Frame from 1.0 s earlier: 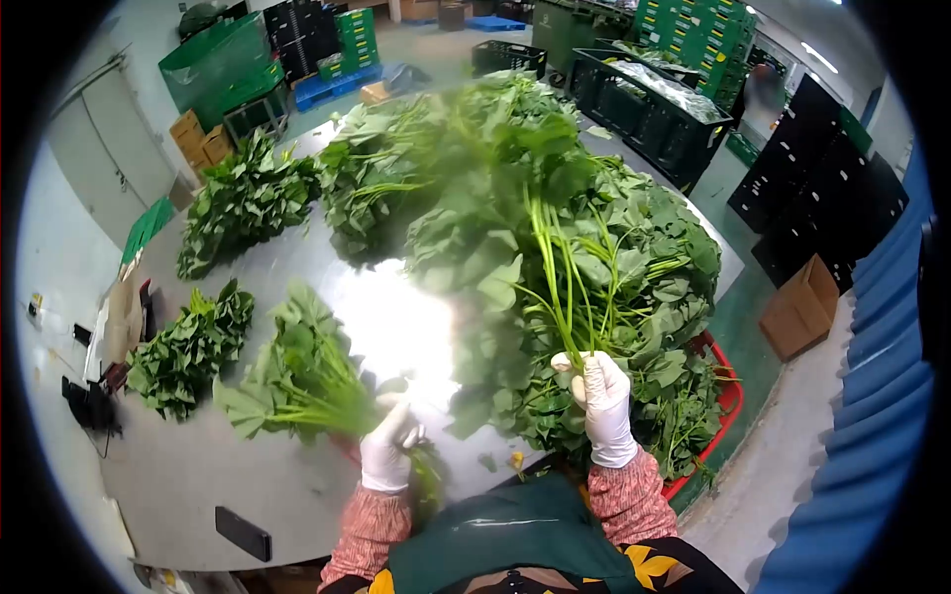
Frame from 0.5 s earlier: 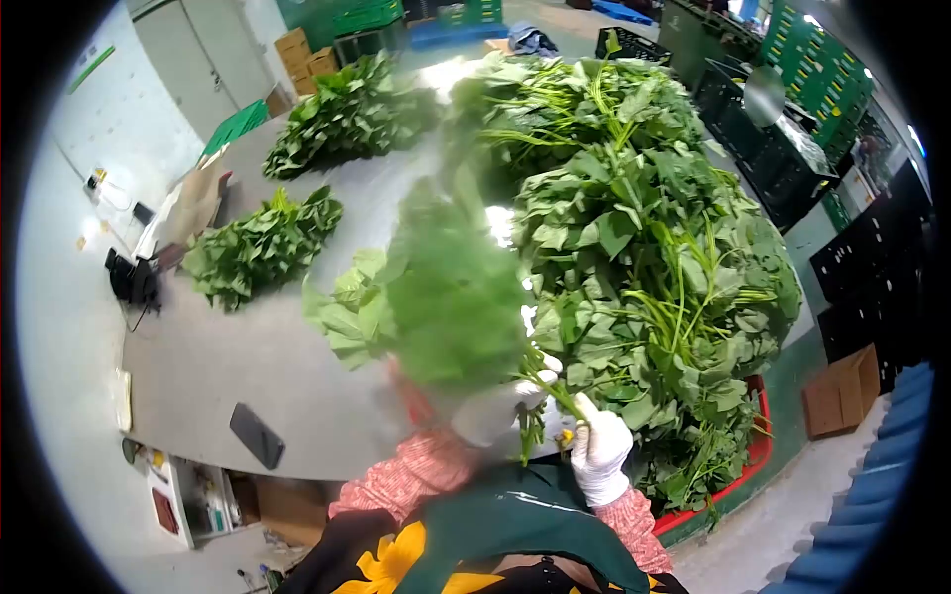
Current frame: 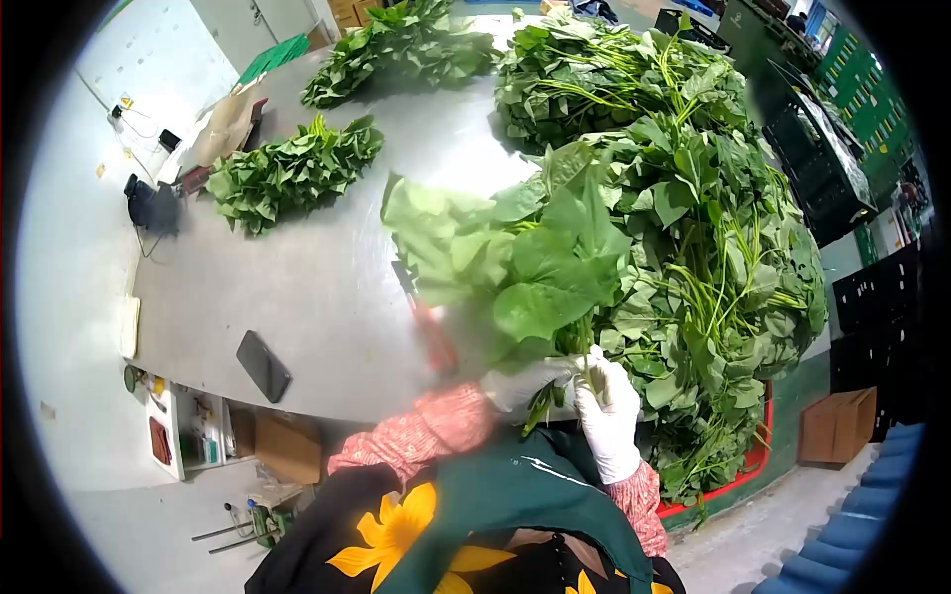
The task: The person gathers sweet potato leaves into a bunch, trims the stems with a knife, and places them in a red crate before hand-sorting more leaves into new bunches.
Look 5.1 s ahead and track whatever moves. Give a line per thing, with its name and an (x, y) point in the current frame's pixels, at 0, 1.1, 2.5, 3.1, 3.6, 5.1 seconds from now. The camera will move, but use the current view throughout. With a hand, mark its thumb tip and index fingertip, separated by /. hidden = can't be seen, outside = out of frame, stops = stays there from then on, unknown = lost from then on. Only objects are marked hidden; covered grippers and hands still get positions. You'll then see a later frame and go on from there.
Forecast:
bunch of sweet potato leaves: (498, 275) (482, 240) (545, 271) (550, 273) (527, 269) (488, 283)
left hand: (572, 378)/(585, 377) (544, 328)/(537, 304) (595, 384)/(600, 352) (587, 366)/(590, 363) (575, 355)/(577, 358) (557, 365)/(573, 354)
right hand: (583, 385)/(591, 355) (744, 428)/(771, 424) (671, 269)/(685, 234) (718, 284)/(724, 280) (748, 412)/(789, 391) (563, 392)/(573, 386)

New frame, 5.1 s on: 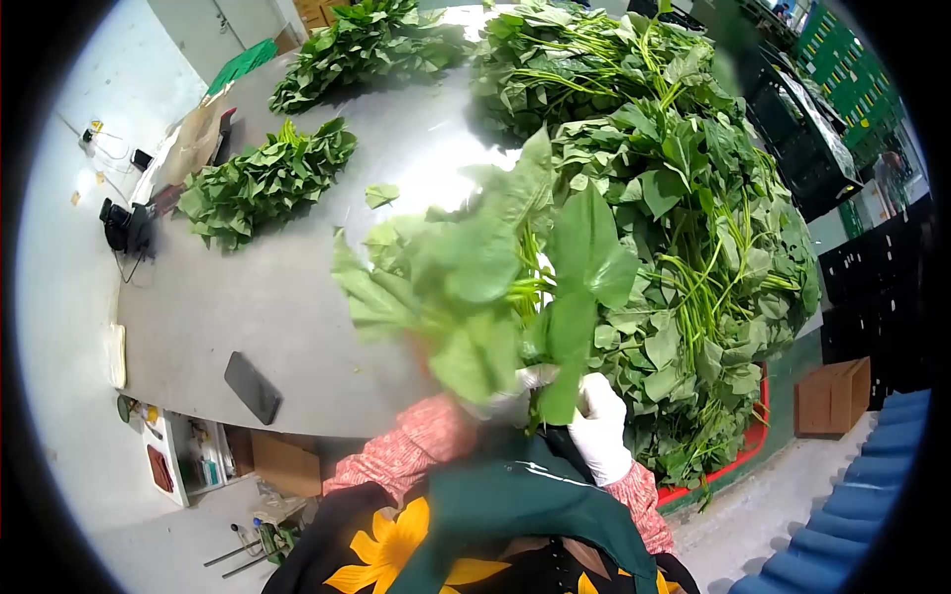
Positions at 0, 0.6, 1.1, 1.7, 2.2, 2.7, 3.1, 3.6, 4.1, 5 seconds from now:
bunch of sweet potato leaves: (475, 290) (471, 278) (475, 263) (490, 257) (490, 258) (474, 256) (492, 254) (478, 250) (495, 260) (425, 237)
handful of sweet potato stems: hidden hidden (703, 258) (775, 297) (702, 267) (719, 227) (727, 253) (636, 243) hidden hidden
left hand: (554, 373)/(570, 358) (551, 366)/(553, 370) (544, 337)/(539, 339) (553, 338)/(553, 338) (557, 342)/(549, 343) (546, 339)/(537, 345) (563, 341)/(551, 347) (585, 326)/(582, 326) (557, 315)/(569, 316) (485, 324)/(503, 318)
right hand: (561, 396)/(571, 389) (557, 404)/(571, 395) (697, 327)/(718, 310) (820, 328)/(841, 309) (717, 345)/(726, 330) (709, 322)/(717, 312) (723, 337)/(718, 326) (650, 340)/(671, 326) (589, 367)/(593, 344) (606, 327)/(606, 300)

